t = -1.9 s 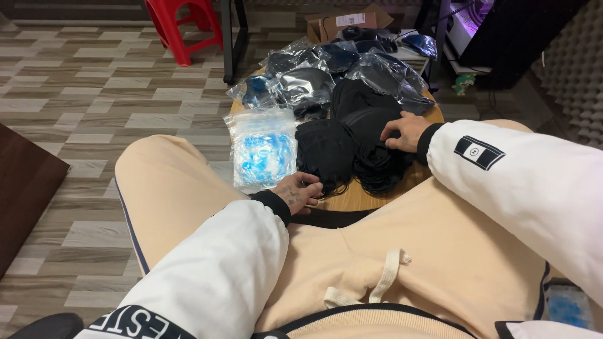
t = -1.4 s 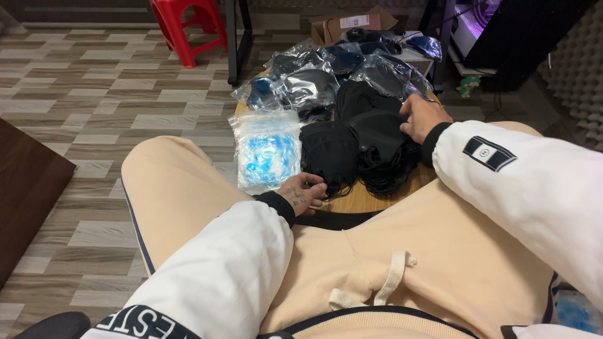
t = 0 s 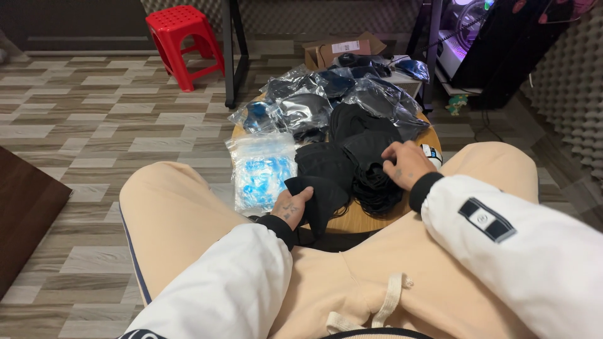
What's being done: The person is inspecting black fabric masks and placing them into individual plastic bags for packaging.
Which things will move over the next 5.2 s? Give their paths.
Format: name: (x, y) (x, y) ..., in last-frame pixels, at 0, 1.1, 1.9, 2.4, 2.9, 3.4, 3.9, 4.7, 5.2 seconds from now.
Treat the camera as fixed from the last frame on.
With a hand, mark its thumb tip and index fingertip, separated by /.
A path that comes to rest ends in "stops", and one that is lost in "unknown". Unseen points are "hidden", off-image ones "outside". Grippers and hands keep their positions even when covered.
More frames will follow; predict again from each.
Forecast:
black fabric mask: (370, 151) (378, 150) (331, 197) (334, 196) (336, 191) (334, 194) (321, 197) stops
left hand: (314, 184)/(301, 189) (314, 185)/(302, 189) (316, 188)/(311, 189) (318, 168)/(307, 184) (300, 164)/(313, 158) (303, 163)/(319, 164) (308, 180)/(299, 192) (302, 181)/(297, 189) (302, 181)/(298, 188)
right hand: (386, 165)/(386, 158) (402, 146)/(402, 138) (359, 192)/(357, 188) (360, 191)/(361, 187) (359, 183)/(352, 190) (352, 185)/(345, 192) (353, 189)/(352, 188) (377, 163)/(379, 156) (384, 158)/(388, 155)

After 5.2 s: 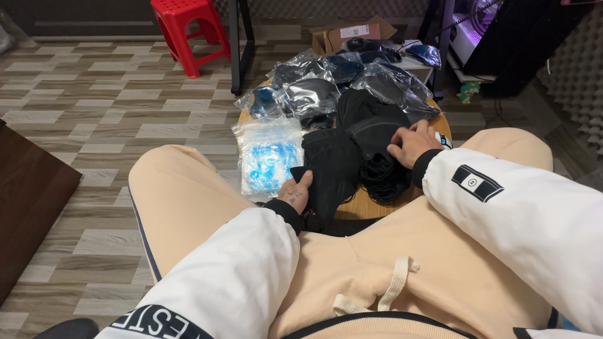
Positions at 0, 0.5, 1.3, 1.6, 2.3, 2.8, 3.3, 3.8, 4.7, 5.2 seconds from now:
black fabric mask: (379, 136) (387, 134) (336, 182) (335, 181) (339, 179) (340, 182) (327, 181) (326, 181) (325, 181) hidden
black fabric mask: hidden hidden (379, 135) (379, 135) (379, 135) (379, 135) (379, 135) (379, 135) (384, 144) (332, 180)
left hand: (308, 169)/(304, 177) (309, 167)/(304, 174) (322, 163)/(321, 172) (310, 142)/(314, 161) (304, 148)/(320, 144) (328, 164)/(326, 173) (309, 166)/(305, 177) (309, 167)/(303, 177) (312, 166)/(305, 176) (312, 163)/(305, 171)
right hand: (392, 147)/(395, 144) (407, 139)/(407, 132) (363, 174)/(361, 177) (363, 177)/(363, 192) (357, 169)/(353, 181) (354, 166)/(352, 174) (388, 153)/(390, 140) (385, 157)/(389, 152) (412, 138)/(412, 130) (369, 172)/(365, 169)

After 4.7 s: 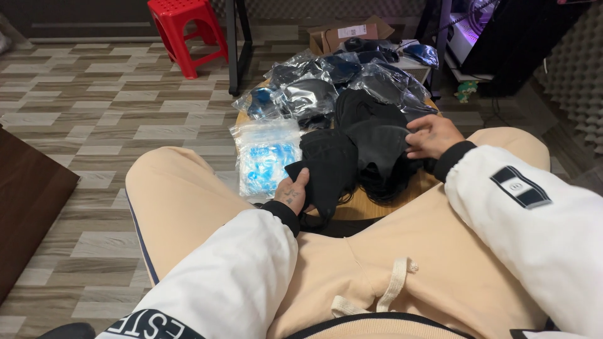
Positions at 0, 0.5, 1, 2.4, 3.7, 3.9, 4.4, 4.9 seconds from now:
black fabric mask: (383, 144) (330, 180) (335, 179) (335, 182) (332, 182) (331, 182) (315, 179) hidden
black fabric mask: hidden (379, 135) (379, 135) (379, 135) (378, 135) (377, 136) (380, 146) (335, 184)
left hand: (311, 166)/(304, 177) (311, 163)/(304, 171) (309, 151)/(327, 170) (321, 167)/(316, 178) (315, 171)/(308, 180) (316, 171)/(307, 179) (300, 161)/(293, 169) (320, 164)/(318, 173)
right hand: (410, 138)/(411, 130) (368, 172)/(363, 169) (364, 179)/(362, 180) (361, 167)/(360, 172) (387, 148)/(389, 148) (397, 141)/(398, 139) (408, 138)/(406, 135) (364, 174)/(364, 170)

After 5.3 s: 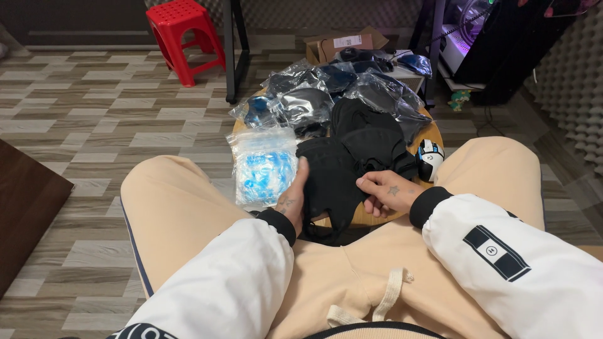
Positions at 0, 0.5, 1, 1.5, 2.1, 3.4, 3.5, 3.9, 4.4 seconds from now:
black fabric mask: (333, 189) (333, 191) (331, 188) (326, 191) (323, 187) (321, 188) (318, 185) hidden hidden
black fabric mask: (374, 142) (374, 142) (374, 142) (374, 142) (374, 142) (375, 147) (377, 143) (341, 184) (330, 186)
left hand: (309, 151)/(311, 172) (308, 158)/(318, 162) (296, 156)/(320, 153) (310, 172)/(306, 181) (309, 169)/(300, 179) (304, 171)/(297, 177) (304, 169)/(297, 176) (304, 166)/(298, 174) (316, 162)/(314, 173)
right hand: (361, 182)/(358, 191) (355, 179)/(352, 189) (348, 171)/(346, 186) (354, 169)/(352, 174) (375, 161)/(378, 148) (400, 143)/(399, 137) (404, 138)/(402, 134) (367, 169)/(361, 165) (353, 176)/(356, 175)

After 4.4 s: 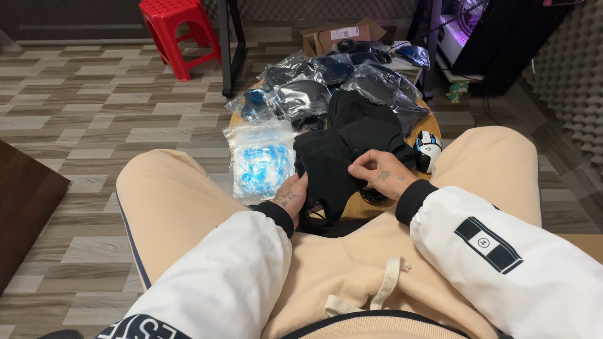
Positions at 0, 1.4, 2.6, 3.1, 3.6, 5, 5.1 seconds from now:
black fabric mask: (328, 180) (328, 185) (324, 182) (323, 182) (311, 179) hidden hidden
black fabric mask: (369, 133) (369, 133) (369, 133) (372, 144) (371, 153) (327, 183) (328, 180)
left hand: (314, 157)/(312, 168) (314, 166)/(313, 173) (305, 170)/(299, 178) (306, 167)/(298, 176) (296, 164)/(287, 173) (317, 148)/(318, 156) (299, 145)/(319, 144)
right hand: (352, 170)/(355, 169) (344, 168)/(344, 174) (379, 152)/(385, 155) (391, 148)/(394, 146) (393, 148)/(390, 142) (350, 166)/(348, 174) (350, 165)/(347, 175)

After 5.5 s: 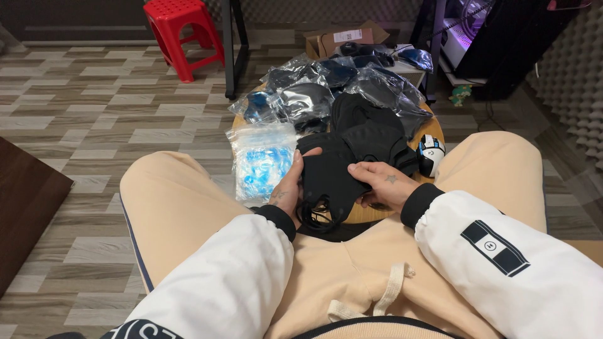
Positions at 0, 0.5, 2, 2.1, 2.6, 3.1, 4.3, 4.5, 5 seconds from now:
black fabric mask: (331, 183) (323, 187) (324, 182) (324, 182) (315, 179) hidden hidden hidden hidden
black fabric mask: (374, 138) (374, 138) (371, 141) (373, 143) (372, 166) (329, 183) (332, 180) (332, 186) (325, 184)
left hand: (298, 147)/(321, 146) (309, 168)/(302, 180) (313, 160)/(304, 171) (311, 161)/(301, 172) (300, 162)/(293, 173) (317, 160)/(316, 168) (320, 161)/(322, 166) (323, 168)/(317, 174) (318, 165)/(306, 173)
right hand: (348, 167)/(345, 180) (365, 162)/(366, 161) (394, 147)/(397, 144) (398, 143)/(400, 135) (390, 149)/(388, 150) (355, 169)/(356, 167) (346, 168)/(346, 176) (346, 168)/(348, 175) (364, 155)/(368, 141)

